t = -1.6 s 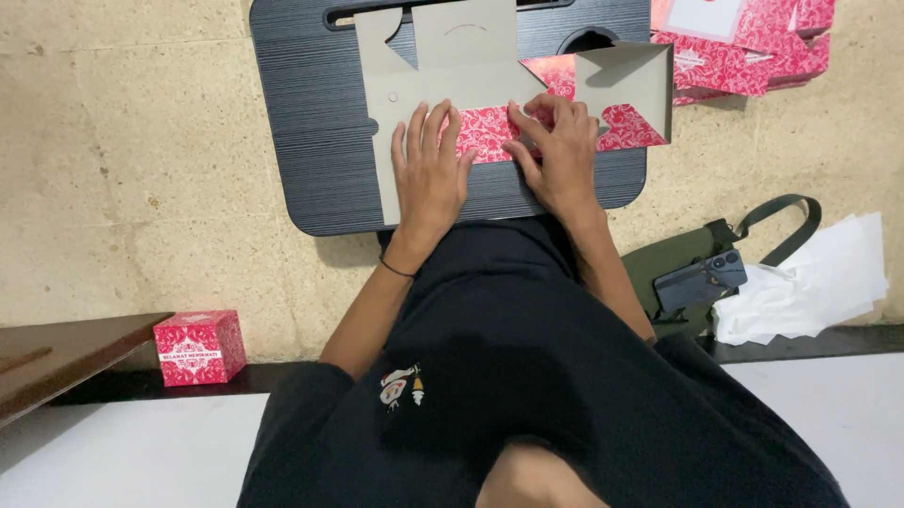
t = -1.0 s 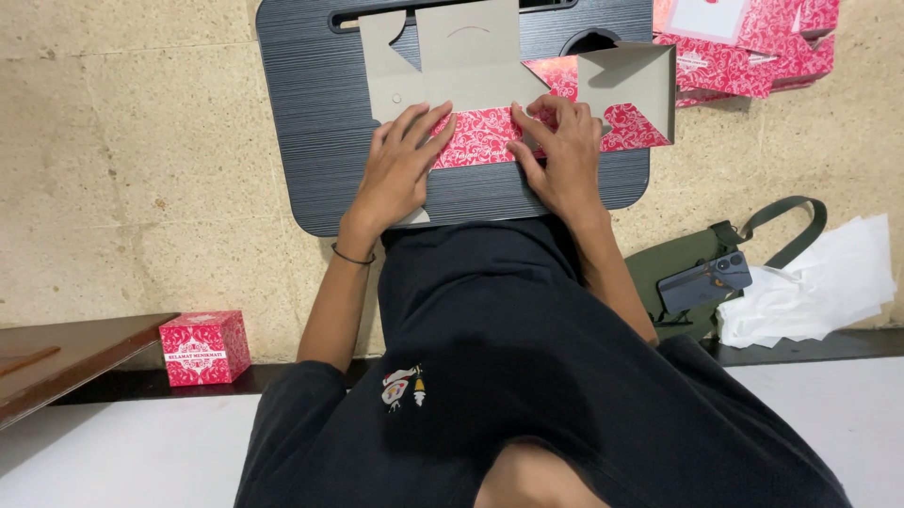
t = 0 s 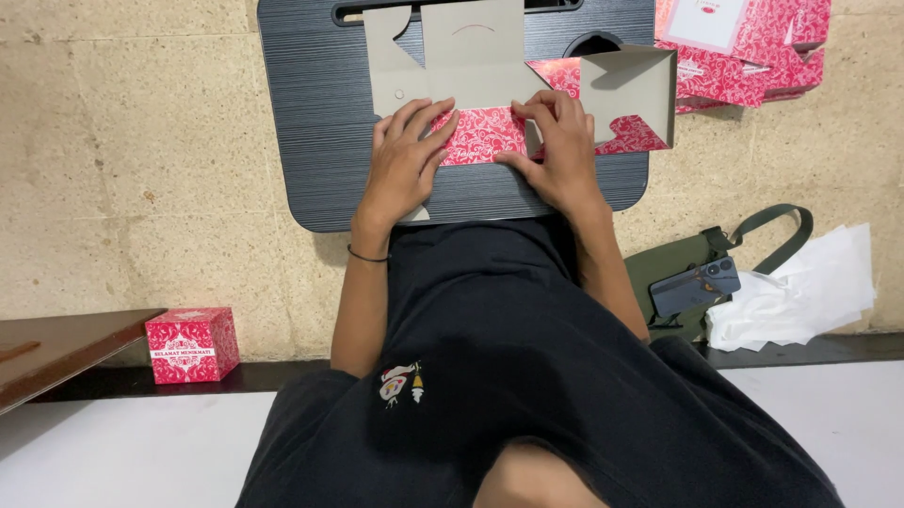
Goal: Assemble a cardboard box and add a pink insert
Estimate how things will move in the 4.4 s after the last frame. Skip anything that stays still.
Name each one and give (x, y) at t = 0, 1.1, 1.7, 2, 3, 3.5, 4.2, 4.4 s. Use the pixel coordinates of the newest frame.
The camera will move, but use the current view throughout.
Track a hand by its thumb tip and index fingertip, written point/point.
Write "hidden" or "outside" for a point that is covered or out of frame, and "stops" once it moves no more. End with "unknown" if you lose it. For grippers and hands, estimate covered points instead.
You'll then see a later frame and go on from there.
pink patterned cardboard box blank: (507, 100) (509, 103) (578, 99) stops
left hand: (446, 149)/(461, 118) (371, 176)/(396, 155) (473, 229)/(473, 151) (481, 213)/(469, 138) (466, 162)/(463, 114) (466, 155)/(460, 89) stops
right hand: (491, 155)/(515, 108) (487, 128)/(520, 114) (547, 135)/(532, 129) (512, 143)/(510, 137) (490, 148)/(504, 136) stops

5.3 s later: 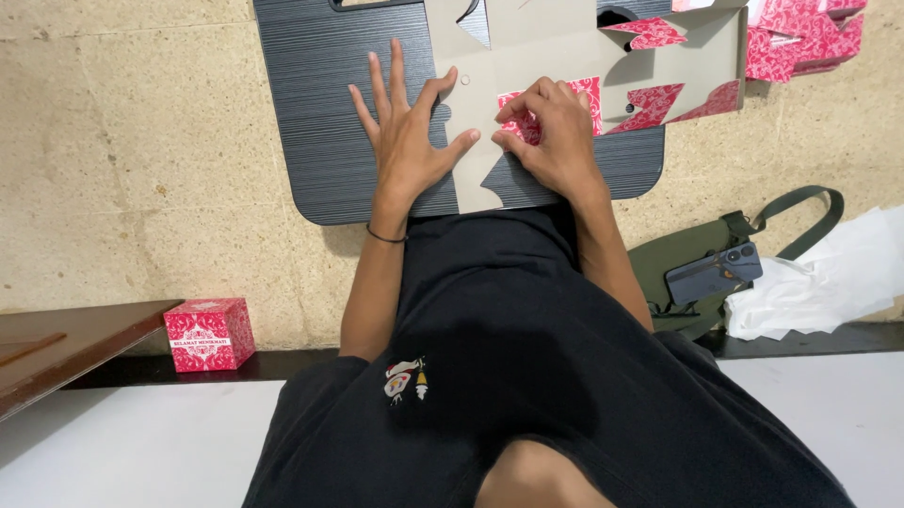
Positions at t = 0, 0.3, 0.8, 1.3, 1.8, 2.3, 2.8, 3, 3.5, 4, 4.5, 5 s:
left hand: (484, 130)/(456, 78) (482, 129)/(455, 81) (476, 138)/(460, 74) (475, 138)/(476, 122) (472, 135)/(467, 139) (455, 126)/(444, 134) (609, 14)/(595, 22) (592, 7)/(608, 12) (467, 168)/(476, 131) (467, 210)/(461, 165) (467, 130)/(428, 80) (436, 138)/(450, 118)
right hand: (493, 133)/(501, 119) (492, 134)/(501, 119) (491, 133)/(500, 119) (493, 132)/(501, 117) (490, 134)/(499, 117) (490, 136)/(498, 119) (494, 137)/(512, 115) (496, 136)/(516, 118) (494, 140)/(502, 121) (513, 123)/(506, 122) (496, 133)/(503, 125) (495, 134)/(501, 133)

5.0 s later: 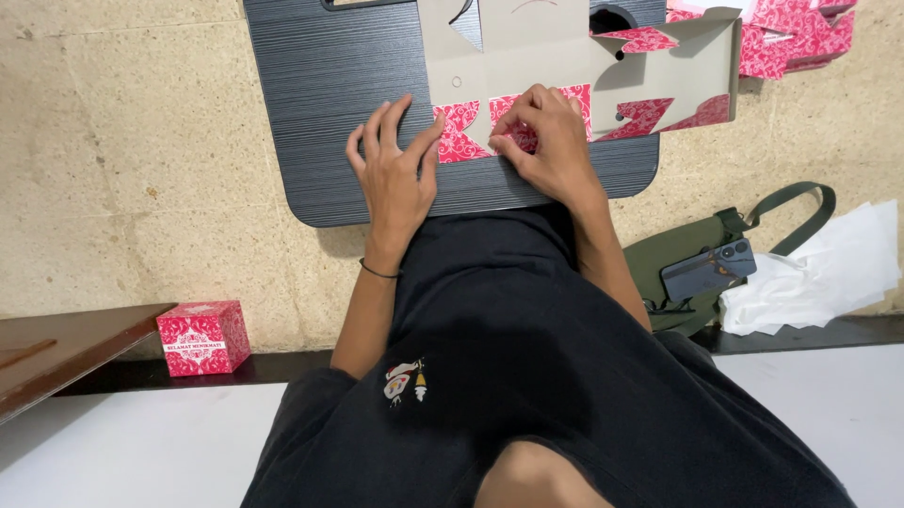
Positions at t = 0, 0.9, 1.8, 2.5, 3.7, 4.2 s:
left hand: (432, 142)/(446, 122) (449, 144)/(443, 131) (456, 148)/(443, 131) (437, 153)/(443, 125) (450, 147)/(439, 128) (458, 148)/(437, 128)
right hand: (491, 137)/(497, 136) (458, 143)/(502, 135) (464, 156)/(491, 132) (493, 152)/(492, 140) (487, 144)/(487, 141) (484, 146)/(487, 141)

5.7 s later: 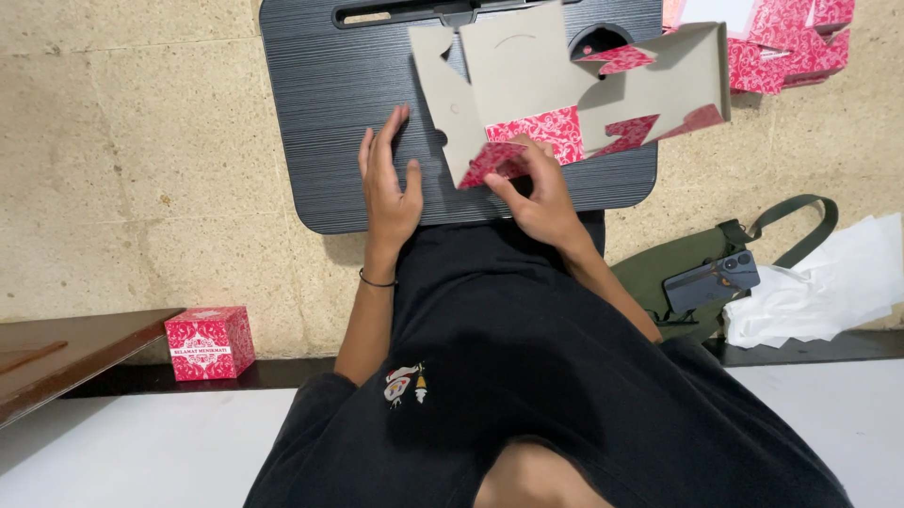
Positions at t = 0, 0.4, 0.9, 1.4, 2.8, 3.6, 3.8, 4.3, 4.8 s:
pink patterned cardboard box blank: (562, 103) (484, 181) (463, 206) (396, 116) (390, 129) stops
left hand: (413, 159)/(400, 110) (441, 170)/(416, 124) (378, 272)/(381, 224) (418, 186)/(422, 190) (493, 159)/(489, 158) (491, 155)/(507, 136) stops
right hand: (482, 175)/(486, 165) (568, 253)/(555, 236) (613, 217)/(581, 177) (551, 152)/(561, 128) (521, 149)/(535, 146) (521, 143)/(521, 110) (521, 141)/(520, 112) (515, 143)/(519, 120) (498, 153)/(523, 119)

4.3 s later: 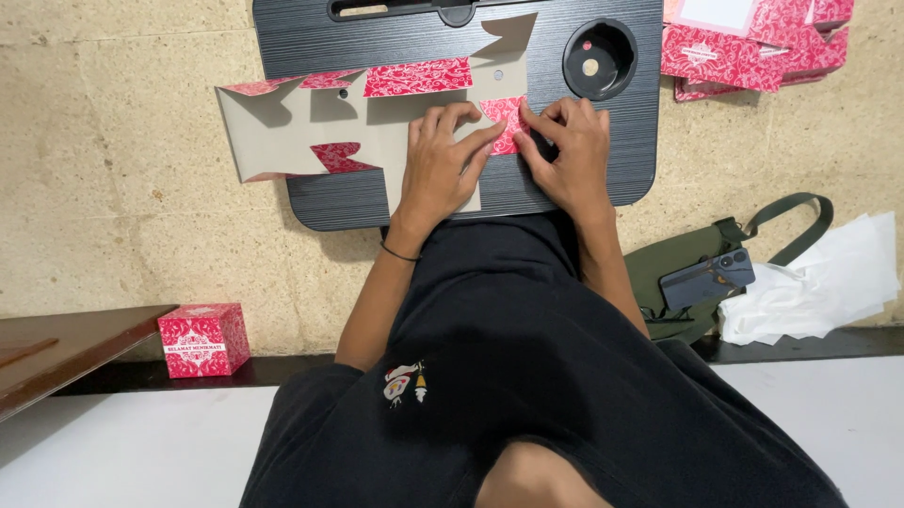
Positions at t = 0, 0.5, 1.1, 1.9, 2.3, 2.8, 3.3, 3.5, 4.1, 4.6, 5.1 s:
pink patterned cardboard box blank: (384, 119) (385, 120) (385, 120) (384, 119) (386, 118) (385, 119) (386, 116) (386, 114) (423, 105) (470, 105) (472, 104)
left hand: (489, 146)/(506, 127) (487, 142)/(503, 125) (485, 147)/(503, 127) (477, 160)/(499, 158) (479, 162)/(494, 165) (472, 170)/(501, 154) (466, 190)/(475, 156) (461, 225)/(450, 154) (480, 210)/(484, 151) (523, 203)/(531, 154) (536, 186)/(542, 155)
right hand: (513, 134)/(517, 111) (495, 145)/(521, 110) (504, 150)/(520, 108) (531, 138)/(529, 108) (521, 141)/(531, 114) (515, 139)/(540, 120) (518, 138)/(541, 120) (521, 136)/(540, 118) (550, 126)/(567, 125) (595, 115)/(637, 98) (570, 153)/(557, 144)

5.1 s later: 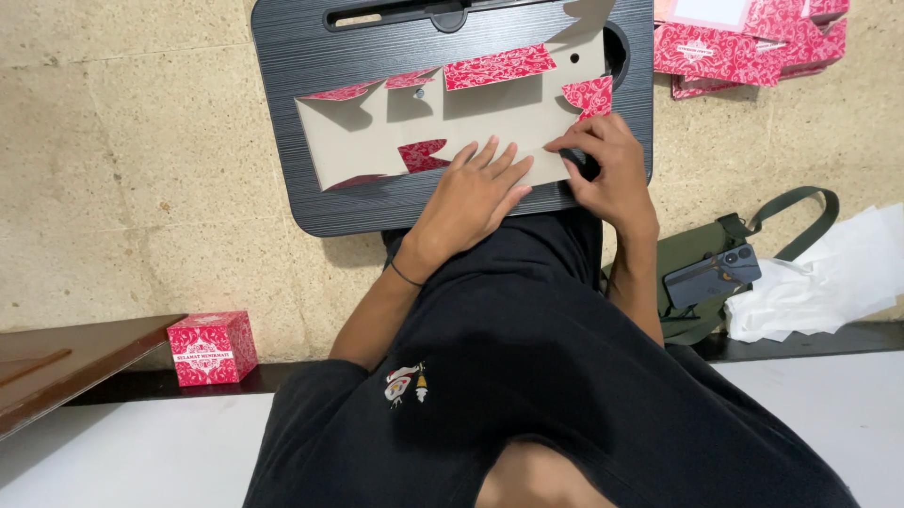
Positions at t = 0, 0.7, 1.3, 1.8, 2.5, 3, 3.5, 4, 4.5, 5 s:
left hand: (530, 191)/(535, 161) (473, 160)/(461, 159) (485, 144)/(471, 130) (495, 148)/(471, 131) (461, 147)/(471, 127) (456, 149)/(471, 127) (495, 146)/(470, 131) (445, 195)/(443, 187) (395, 180)/(418, 170) (426, 213)/(436, 211)
right hand: (563, 157)/(550, 149) (542, 135)/(566, 129) (535, 134)/(537, 112) (504, 142)/(539, 112) (528, 133)/(538, 109) (545, 129)/(553, 103) (506, 144)/(551, 101) (552, 138)/(541, 129) (560, 157)/(542, 160) (649, 102)/(622, 87)

